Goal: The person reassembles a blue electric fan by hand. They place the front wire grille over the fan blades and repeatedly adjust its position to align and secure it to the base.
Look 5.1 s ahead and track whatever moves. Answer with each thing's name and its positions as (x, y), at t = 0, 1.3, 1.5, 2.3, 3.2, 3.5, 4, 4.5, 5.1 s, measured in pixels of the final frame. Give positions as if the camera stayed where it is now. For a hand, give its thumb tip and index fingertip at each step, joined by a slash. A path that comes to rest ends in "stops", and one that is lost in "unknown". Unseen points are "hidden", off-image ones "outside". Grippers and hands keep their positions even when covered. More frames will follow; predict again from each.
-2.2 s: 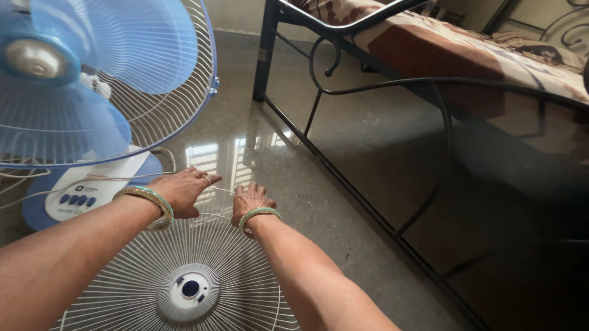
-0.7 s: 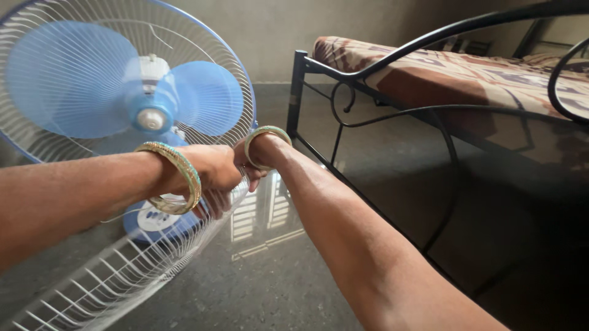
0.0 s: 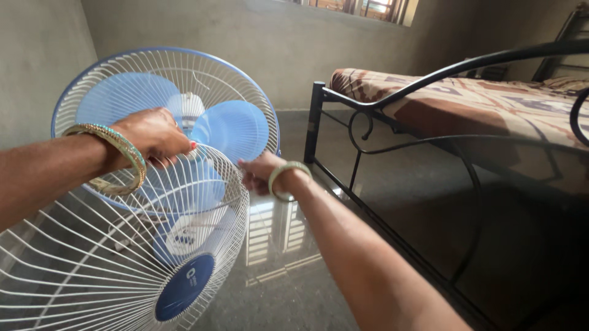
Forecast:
white wire front fan grille with blue centre badge: (170, 271) (187, 182) (194, 180) (187, 171) (180, 169) (175, 168) (180, 169) (186, 171) (187, 172)
left hand: (192, 143)/(180, 157) (248, 112)/(230, 60) (258, 119)/(241, 72) (236, 110)/(235, 65) (230, 104)/(217, 54) (230, 99)/(200, 58) (233, 90)/(197, 57) (237, 91)/(199, 67) (243, 97)/(210, 53)
right hand: (239, 160)/(248, 178) (259, 168)/(248, 177) (263, 172)/(260, 185) (260, 166)/(258, 176) (250, 171)/(255, 177) (242, 177)/(251, 178) (253, 173)/(258, 178) (257, 172)/(261, 180) (260, 174)/(261, 180)

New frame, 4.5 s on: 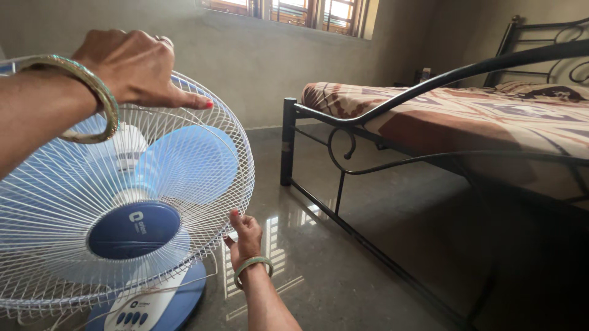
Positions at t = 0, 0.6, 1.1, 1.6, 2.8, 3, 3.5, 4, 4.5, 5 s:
white wire front fan grille with blue centre badge: (133, 226) (136, 227) (140, 227) (142, 227) (137, 235) (138, 234) (142, 237) (145, 229) (146, 234) (145, 234)
left hand: (200, 112)/(142, 80) (210, 119)/(156, 60) (213, 122)/(163, 71) (211, 134)/(164, 91) (196, 139)/(191, 100) (207, 143)/(186, 99) (224, 144)/(216, 102) (223, 162)/(219, 104) (218, 162)/(217, 109) (219, 160)/(228, 104)
right hand: (235, 210)/(239, 217) (238, 210)/(239, 217) (240, 209)/(237, 215) (242, 207)/(236, 212) (242, 205)/(240, 211) (245, 204)/(242, 212) (248, 200)/(242, 205) (251, 199)/(240, 203) (252, 201)/(241, 201) (250, 201)/(249, 206)

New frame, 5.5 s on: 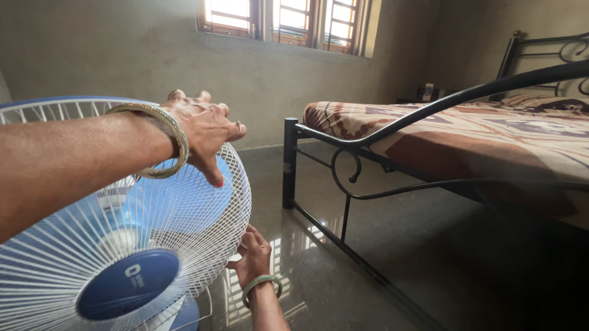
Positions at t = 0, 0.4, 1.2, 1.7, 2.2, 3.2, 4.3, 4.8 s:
white wire front fan grille with blue centre badge: (127, 277) (132, 270) (132, 274) (134, 273) (128, 273) (114, 279) (97, 274) (95, 273)
left hand: (215, 188)/(239, 132) (219, 186)/(242, 124) (214, 188)/(243, 121) (210, 189)/(242, 116) (208, 189)/(235, 117) (203, 191)/(205, 135) (195, 194)/(182, 148) (194, 194)/(187, 143)
right hand: (246, 229)/(241, 219) (235, 252)/(233, 248) (192, 290)/(182, 284) (196, 288)/(185, 282) (224, 264)/(210, 257) (258, 188)/(248, 188) (246, 184)/(240, 181) (246, 189)/(241, 180)

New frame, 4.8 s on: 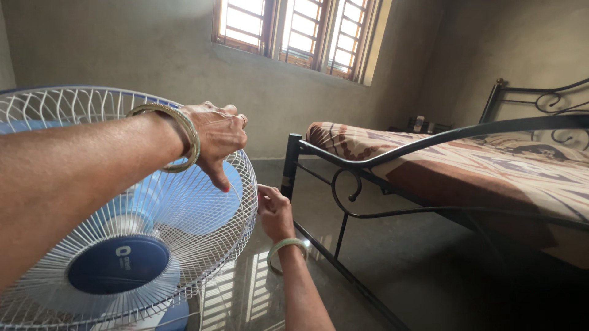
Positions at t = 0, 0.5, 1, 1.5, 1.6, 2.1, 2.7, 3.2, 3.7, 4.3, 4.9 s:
white wire front fan grille with blue centre badge: (119, 258) (121, 259) (123, 262) (122, 260) (123, 260) (121, 258) (120, 259) (130, 267) (127, 267) (126, 261) (125, 258)
left hand: (221, 194)/(218, 148) (221, 194)/(212, 150) (221, 195)/(213, 152) (225, 193)/(217, 151) (225, 194)/(218, 152) (222, 190)/(216, 149) (225, 186)/(210, 142) (198, 127)/(185, 116) (215, 134)/(197, 107) (184, 218)/(215, 130) (124, 183)/(77, 91)
right hand: (258, 195)/(254, 187) (253, 208)/(248, 187) (254, 199)/(255, 183) (251, 201)/(252, 184) (253, 198)/(252, 183) (223, 178)/(238, 148) (213, 211)/(238, 147) (218, 217)/(238, 152) (218, 220)/(244, 152) (217, 216)/(246, 147) (216, 212)/(245, 145)

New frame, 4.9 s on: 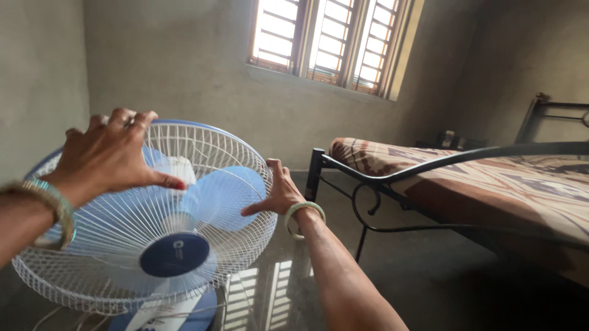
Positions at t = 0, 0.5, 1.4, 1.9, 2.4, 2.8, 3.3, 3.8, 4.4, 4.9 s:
left hand: (176, 189)/(145, 118) (166, 210)/(170, 116) (147, 176)/(140, 117) (149, 165)/(150, 108) (213, 139)/(210, 134) (218, 128)/(215, 129) (215, 213)/(246, 144) (215, 208)/(249, 143) stops
right hand: (244, 217)/(270, 160) (242, 218)/(269, 160) (241, 220)/(269, 161) (239, 218)/(268, 162) (238, 217)/(266, 162) (238, 217)/(264, 163) (240, 216)/(264, 161) (251, 227)/(270, 177) (256, 225)/(274, 186) (269, 218)/(271, 193)

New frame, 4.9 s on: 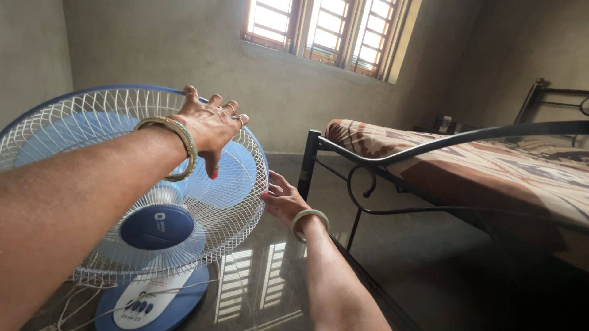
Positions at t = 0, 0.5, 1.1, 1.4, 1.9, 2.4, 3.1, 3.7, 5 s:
white wire front fan grille with blue centre badge: (155, 222) (155, 222) (158, 224) (153, 227) (151, 228) (152, 224) (155, 223) (137, 232) (178, 214)
left hand: (208, 182)/(243, 122) (212, 184)/(246, 125) (218, 177)/(231, 119) (209, 156)/(190, 84) (41, 132)/(44, 109) (43, 132)/(50, 103) outside outside (56, 273)/(53, 242)
right hand: (262, 196)/(264, 171) (266, 196)/(265, 181) (250, 103)/(246, 97) (240, 114)/(236, 115) (239, 113)/(237, 116) (73, 123)/(117, 76) (60, 161)/(87, 86) (43, 202)/outside outside

